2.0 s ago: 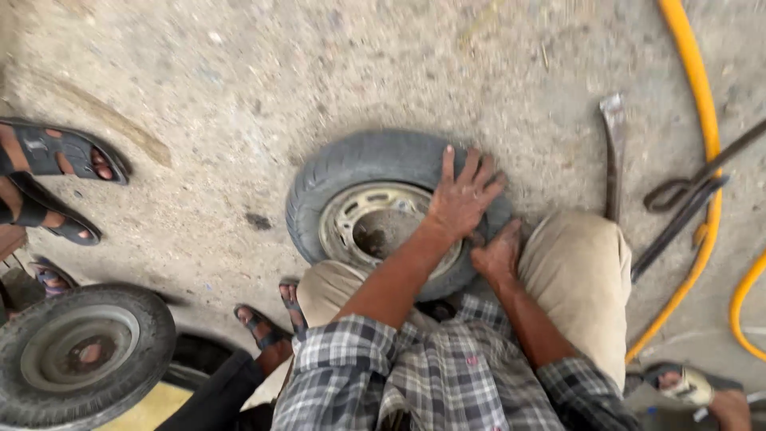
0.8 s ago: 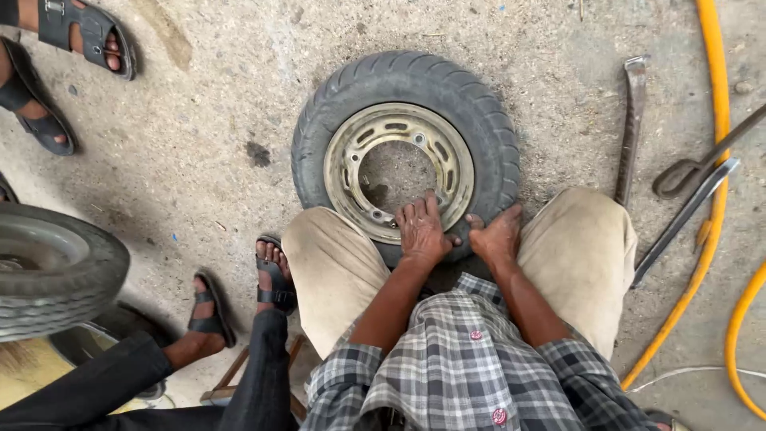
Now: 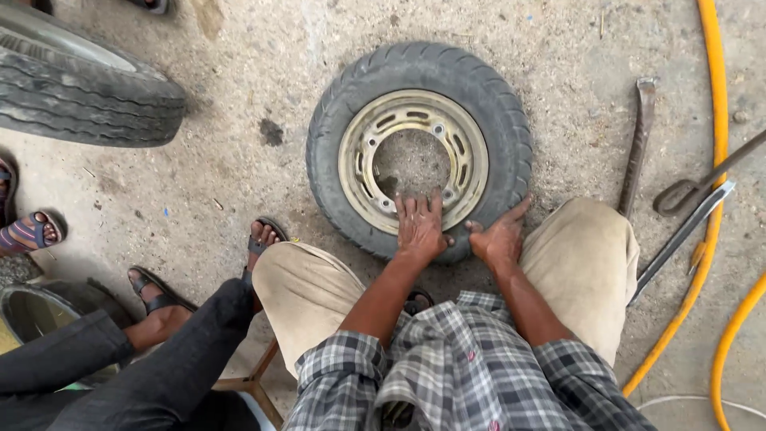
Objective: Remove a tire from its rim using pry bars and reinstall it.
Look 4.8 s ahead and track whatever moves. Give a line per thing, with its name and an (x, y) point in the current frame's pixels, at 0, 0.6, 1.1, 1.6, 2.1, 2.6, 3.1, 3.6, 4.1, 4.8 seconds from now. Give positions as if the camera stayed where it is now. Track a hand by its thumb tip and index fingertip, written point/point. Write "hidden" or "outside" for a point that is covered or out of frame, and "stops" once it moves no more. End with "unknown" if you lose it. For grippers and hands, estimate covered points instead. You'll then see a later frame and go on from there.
small grey tire on gold rim: (418, 156) (429, 163) (428, 159) (421, 157) (435, 153) (436, 157) (423, 147) (423, 139) (424, 160) (414, 155)
left hand: (453, 243)/(434, 187) (426, 248)/(357, 245) (426, 247)/(355, 249) (427, 236)/(357, 242) (370, 211)/(351, 226) (370, 215)/(350, 231) (381, 204)/(342, 214) (465, 230)/(436, 179) (450, 246)/(423, 201) (454, 222)/(429, 182)
right hand: (468, 229)/(536, 204) (464, 234)/(525, 179) (466, 239)/(525, 184) (462, 227)/(522, 165) (523, 172)/(566, 168) (522, 175)/(564, 171) (511, 165)/(558, 158) (487, 191)/(553, 167) (481, 207)/(543, 181) (470, 217)/(490, 207)

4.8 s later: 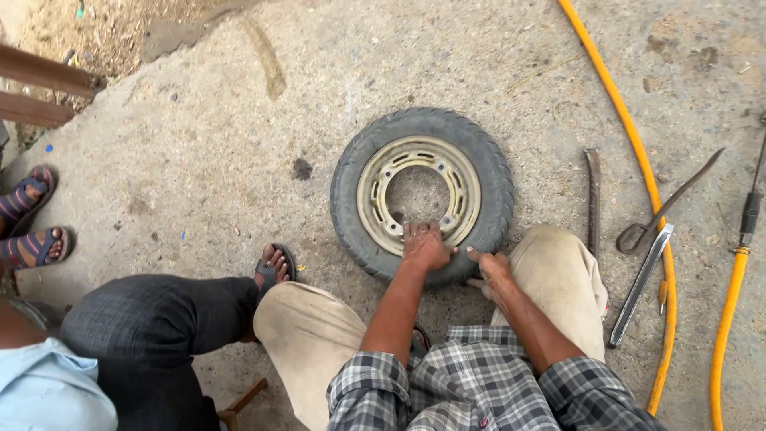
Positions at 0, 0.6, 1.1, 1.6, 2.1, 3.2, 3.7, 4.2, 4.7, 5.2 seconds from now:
small grey tire on gold rim: (421, 196) (425, 217) (403, 196) (416, 180) (424, 176) (435, 174) (417, 173) (420, 153) (444, 154) (449, 148)
flat chrome tire lever: (642, 285) (642, 285) (642, 285) (642, 285) (642, 285) (642, 285) (642, 285) (642, 285) (642, 285) (657, 254)
left hand: (454, 253)/(433, 219) (415, 188)/(413, 187) (282, 199)/(307, 191) (317, 184)/(319, 190) (433, 261)/(417, 223) (454, 262)/(439, 233) (456, 250)/(436, 224) (460, 237)/(444, 210) (475, 233)/(460, 207) (479, 225)/(460, 199)
right hand: (468, 249)/(482, 250) (482, 213)/(498, 113) (472, 185)/(481, 123) (489, 158)/(512, 145) (451, 255)/(453, 219) (461, 253)/(458, 219) (455, 237)/(513, 206) (462, 220)/(512, 185) (604, 214)/(617, 216) (638, 272)/(655, 278)

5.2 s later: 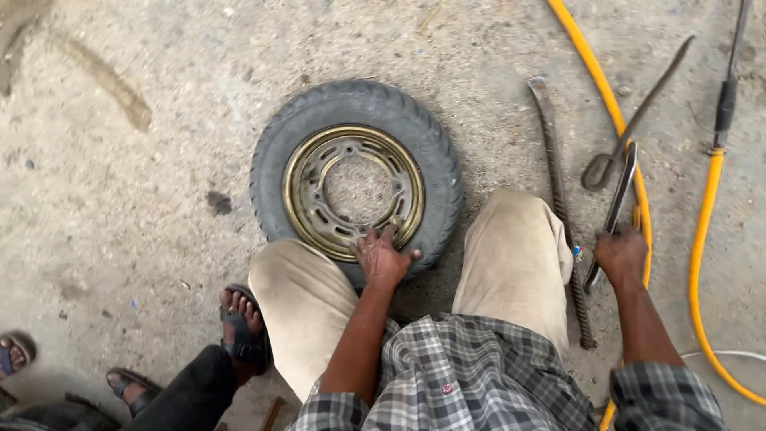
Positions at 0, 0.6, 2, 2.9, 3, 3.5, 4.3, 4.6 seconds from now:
small grey tire on gold rim: (356, 186) (343, 214) (325, 228) stops
flat chrome tire lever: (614, 215) (486, 263) (472, 277) (472, 291) (461, 281) (449, 254) (463, 275) (456, 275)
left hand: (420, 251)/(392, 224) (425, 268)/(402, 241) (464, 291)/(442, 245) (479, 287)/(473, 291) (476, 278)/(458, 284) (459, 261)/(456, 254) (470, 284)/(471, 274) (466, 286)/(469, 269)
right hand: (598, 233)/(616, 234) (509, 294)/(493, 268) (472, 297)/(461, 278) (485, 324)/(481, 296) (469, 300)/(468, 286) (440, 260)/(450, 258) (494, 291)/(509, 256) (498, 278)/(510, 247)

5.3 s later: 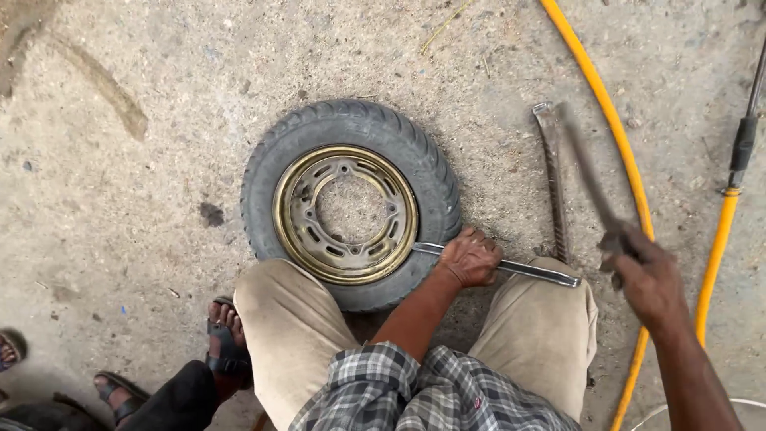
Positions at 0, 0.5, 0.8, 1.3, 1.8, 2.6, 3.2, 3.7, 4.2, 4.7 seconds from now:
flat chrome tire lever: (497, 263) (491, 259) (505, 272) (504, 262) (499, 273) (499, 273) (500, 275) (503, 278) (496, 271) (473, 274)
dark pry bar with loop handle: (598, 198) (493, 259) (471, 264) (481, 264) (486, 220) (468, 264) (455, 265) (486, 275) (487, 230) (435, 219)
left hand: (489, 268)/(487, 261) (502, 264)/(492, 262) (500, 263)/(492, 261) (501, 270)/(496, 260) (498, 275)/(496, 270) (501, 269)/(494, 264) (497, 271)/(489, 267) (509, 280)/(497, 283) (497, 278)/(497, 268) (478, 254)/(479, 254)
right hand: (612, 257)/(610, 238) (518, 290)/(517, 263) (484, 296)/(490, 268) (492, 301)/(497, 279) (513, 237)/(510, 221) (484, 306)/(485, 275) (461, 294)/(474, 275) (491, 290)/(496, 277) (513, 254)/(514, 236) (447, 249)/(458, 232)

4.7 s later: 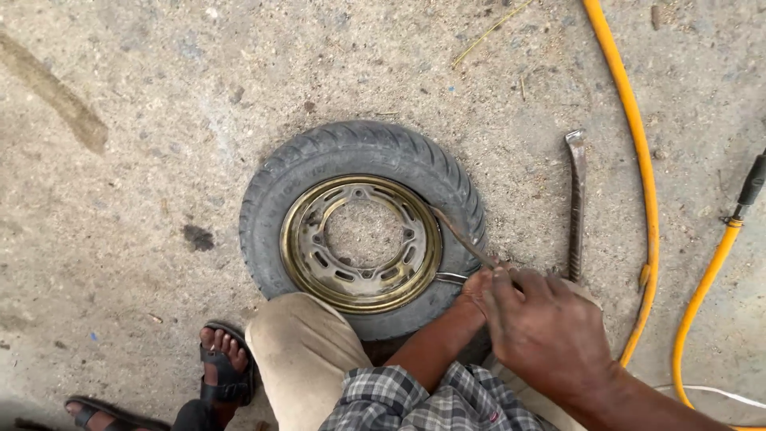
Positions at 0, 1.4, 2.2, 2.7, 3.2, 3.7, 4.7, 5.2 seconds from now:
flat chrome tire lever: (491, 286) (476, 299) (539, 321) (537, 330) (544, 339) (545, 334) (538, 333) (530, 345)
dark pry bar with loop handle: (488, 261) (492, 251) (506, 236) (495, 247) (476, 218) (467, 226) (433, 218) (428, 182)
left hand: (496, 264)/(500, 266) (555, 302)/(555, 283) (537, 317)/(527, 309) (531, 322)/(528, 314) (543, 337)/(535, 328) (548, 335)/(543, 328) (538, 334)/(533, 323) (532, 343)/(531, 333)
right hand: (496, 291)/(506, 268) (490, 277)/(496, 242) (529, 270)/(523, 236) (523, 267)/(515, 242) (508, 230)/(499, 211) (502, 241)/(497, 222) (453, 232)/(456, 211) (462, 187)/(461, 165)

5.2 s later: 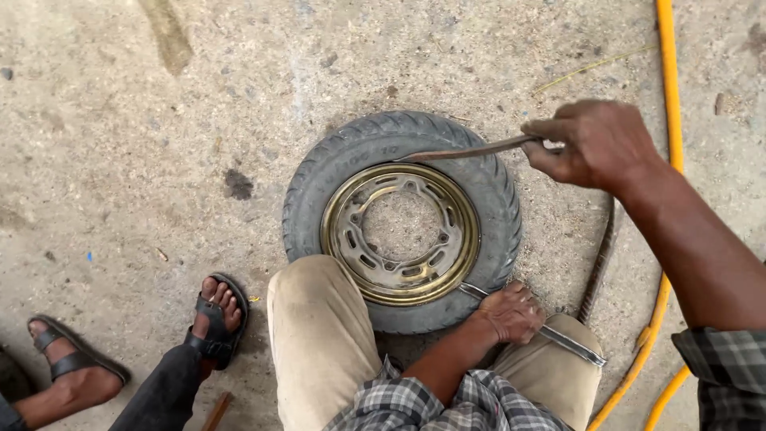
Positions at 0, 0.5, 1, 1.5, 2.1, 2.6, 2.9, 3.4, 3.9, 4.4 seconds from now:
small grey tire on gold rim: (402, 225) (402, 225) (402, 225) (402, 225) (405, 210) (415, 213) (415, 212) (416, 208) (414, 212) (420, 204)
flat chrome tire lever: (534, 324) (540, 323) (551, 318) (568, 348) (528, 376) stops
dark pry bar with loop handle: (500, 146) (504, 164) (653, 225) (616, 385) (487, 372) (481, 361) (484, 346) (477, 318) (477, 297) (457, 350)
left hand: (531, 325)/(530, 318) (536, 324)/(534, 316) (538, 308)/(529, 303) (553, 322)/(553, 304) (381, 271)/(351, 258) (356, 246)/(320, 253) (356, 250)/(325, 258) (355, 246)/(325, 253) (356, 245)/(323, 250) (364, 234)/(327, 238)
right hand: (537, 155)/(536, 138) (542, 174)/(543, 159) (680, 259)/(680, 236) outside/(619, 416) (503, 409)/(506, 374) (492, 389)/(495, 365) (495, 378)/(501, 358) (478, 355)/(491, 330) (475, 333)/(486, 323) (463, 387)/(471, 343)

